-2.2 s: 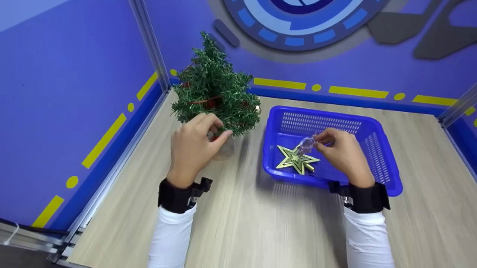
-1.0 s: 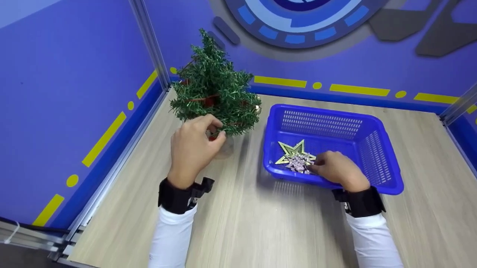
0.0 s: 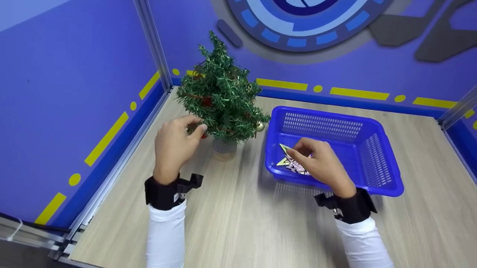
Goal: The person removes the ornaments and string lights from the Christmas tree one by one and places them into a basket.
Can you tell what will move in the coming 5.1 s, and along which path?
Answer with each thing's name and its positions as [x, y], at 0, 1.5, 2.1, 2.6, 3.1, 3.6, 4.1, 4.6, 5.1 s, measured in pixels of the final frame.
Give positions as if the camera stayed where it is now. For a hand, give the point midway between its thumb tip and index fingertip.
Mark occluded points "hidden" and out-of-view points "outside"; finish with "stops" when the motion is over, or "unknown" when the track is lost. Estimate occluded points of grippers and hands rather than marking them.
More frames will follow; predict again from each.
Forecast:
small green Christmas tree: [221, 95] [222, 93] [223, 93] [224, 93] [224, 92] [232, 90] stops
small gold bell ornament: [260, 127] [260, 125] [285, 123] [334, 117] [351, 120] [347, 129] [346, 134] hidden hidden
left hand: [208, 126] [199, 118] [198, 118] [198, 117] [197, 114] [248, 119] [247, 119] [245, 119] [233, 123]
right hand: [292, 157] [260, 132] [283, 129] [309, 126] [313, 134] [312, 141] [313, 143] [310, 143] [309, 141]

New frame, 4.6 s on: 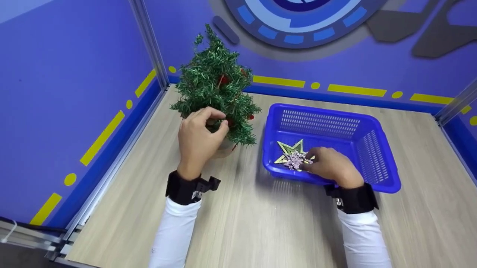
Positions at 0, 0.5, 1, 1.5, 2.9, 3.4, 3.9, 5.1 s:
left hand: [228, 122] [213, 123] [194, 118] [179, 111] [219, 131] [214, 129] [210, 128] [240, 129]
right hand: [305, 165] [303, 163] [302, 164] [302, 164] [301, 165] [298, 165] [298, 166] [287, 153]

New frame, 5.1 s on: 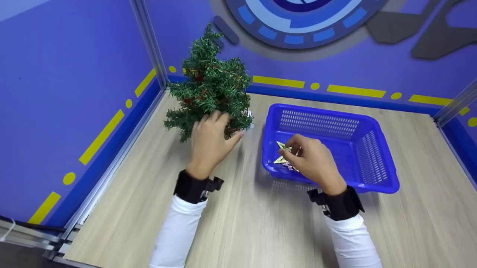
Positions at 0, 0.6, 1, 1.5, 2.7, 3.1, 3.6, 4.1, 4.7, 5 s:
small green Christmas tree: [212, 89] [212, 87] [216, 89] [220, 90] [220, 94] [220, 94] [224, 92] stops
red string lights with clear battery box: [249, 119] [249, 119] [249, 119] [245, 137] [273, 136] [272, 141] [273, 148] [289, 143] [274, 145] [277, 146]
left hand: [239, 129] [238, 129] [230, 135] [230, 135] [198, 125] [212, 133] [238, 134] [198, 115] [217, 111] [229, 116]
right hand: [286, 153] [266, 141] [255, 136] [246, 139] [272, 135] [271, 138] [272, 142] [284, 140] stops

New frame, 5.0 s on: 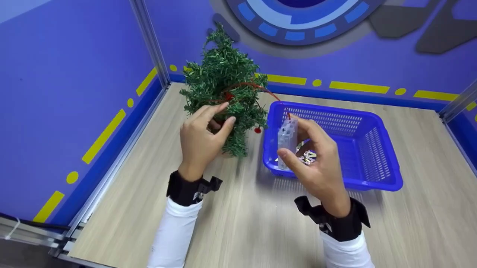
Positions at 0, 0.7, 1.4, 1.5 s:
red string lights with clear battery box: [288, 142] [298, 179] [349, 151] hidden
left hand: [231, 114] [187, 116] [202, 132] unknown
right hand: [286, 137] [296, 178] [347, 143] unknown

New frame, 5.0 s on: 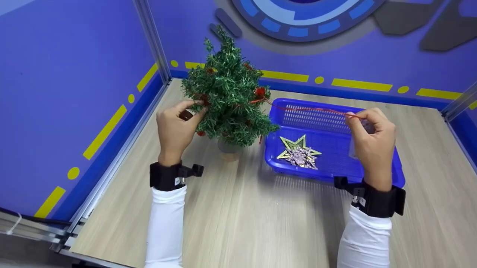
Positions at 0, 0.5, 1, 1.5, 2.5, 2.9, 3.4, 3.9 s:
red string lights with clear battery box: [356, 143] [350, 145] [355, 151] [362, 152] [397, 156] [413, 165] [396, 163] hidden
left hand: [208, 109] [213, 108] [223, 109] [192, 99] [200, 109] stops
right hand: [350, 121] [345, 124] [349, 124] [364, 120] [416, 122] [438, 131] [420, 126] unknown

